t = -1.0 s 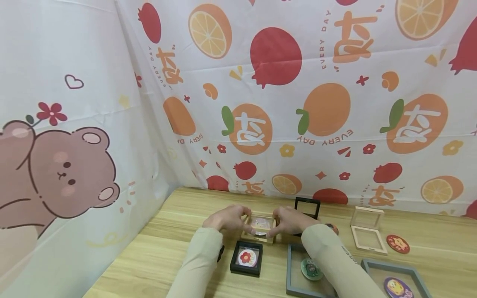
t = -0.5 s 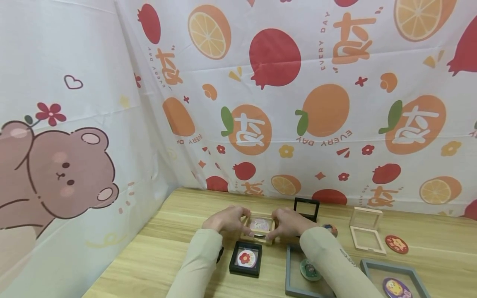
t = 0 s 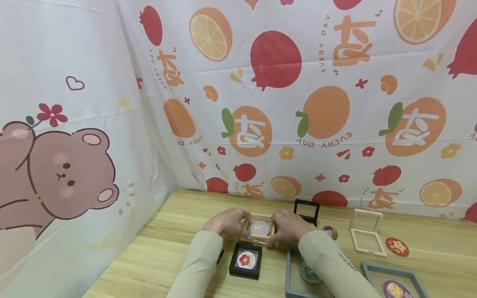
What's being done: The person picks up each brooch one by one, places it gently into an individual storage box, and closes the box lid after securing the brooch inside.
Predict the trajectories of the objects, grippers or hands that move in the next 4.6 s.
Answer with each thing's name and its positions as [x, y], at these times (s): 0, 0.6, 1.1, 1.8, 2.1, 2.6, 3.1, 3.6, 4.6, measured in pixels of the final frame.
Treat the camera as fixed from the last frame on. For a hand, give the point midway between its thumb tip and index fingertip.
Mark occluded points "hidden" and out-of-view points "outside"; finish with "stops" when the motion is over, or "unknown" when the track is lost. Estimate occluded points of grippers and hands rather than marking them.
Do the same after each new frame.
left hand: [239, 233] [238, 232] [238, 233] [238, 234] [238, 234] [238, 233] [240, 229] [247, 222] [259, 221]
right hand: [258, 240] [258, 242] [258, 239] [256, 237] [256, 237] [256, 237] [257, 236] [263, 226] [283, 225]

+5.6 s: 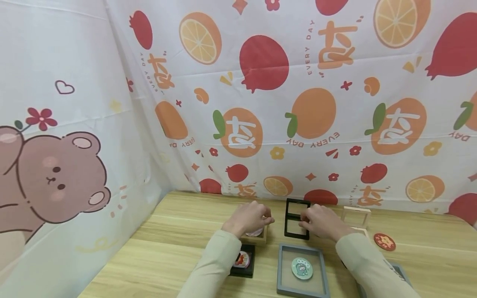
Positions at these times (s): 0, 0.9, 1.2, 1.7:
left hand: [260, 222] [265, 224] [268, 227] [273, 228]
right hand: [289, 227] [297, 227] [300, 227] [304, 229]

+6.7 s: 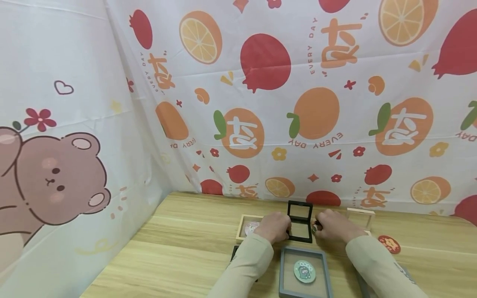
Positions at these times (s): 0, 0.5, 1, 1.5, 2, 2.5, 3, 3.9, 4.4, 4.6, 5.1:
dark multicolored round brooch: [316, 228] [313, 228] [310, 229] [308, 229] [305, 229] [301, 229] stops
left hand: [275, 235] [275, 235] [275, 236] [275, 235] [275, 235] [274, 236] [273, 236] [273, 235] [273, 237] [277, 235] [276, 212]
right hand: [308, 232] [306, 233] [304, 233] [302, 232] [298, 233] [294, 233] [291, 232] [289, 233] [288, 234] [288, 231] [302, 217]

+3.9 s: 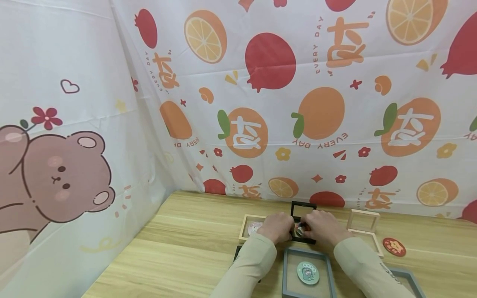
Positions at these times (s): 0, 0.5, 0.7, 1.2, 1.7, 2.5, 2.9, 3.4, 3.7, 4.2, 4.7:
left hand: [276, 236] [276, 238] [280, 235] [279, 212] [281, 205] [281, 209] [284, 208] [285, 210] [286, 213] [285, 218] [286, 220]
right hand: [292, 234] [291, 235] [292, 232] [305, 217] [301, 209] [298, 210] [298, 216] [296, 218] [297, 221] [295, 222] [295, 225]

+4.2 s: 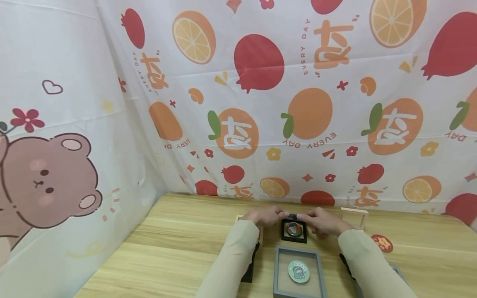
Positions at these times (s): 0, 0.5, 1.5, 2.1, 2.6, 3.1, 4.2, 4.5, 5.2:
left hand: [277, 218] [277, 220] [275, 230] [275, 231] [274, 231] [274, 232] stops
right hand: [286, 222] [286, 225] [286, 232] [286, 234] [286, 232] [286, 231] [287, 236] stops

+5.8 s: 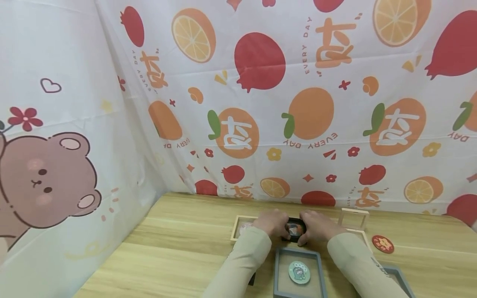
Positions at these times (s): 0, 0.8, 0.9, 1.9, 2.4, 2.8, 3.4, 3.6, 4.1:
left hand: [275, 237] [291, 232] [294, 231] [312, 234] [319, 241] [324, 243] [332, 247] stops
right hand: [287, 237] [295, 229] [297, 229] [313, 233] [322, 236] [329, 237] [344, 240] stops

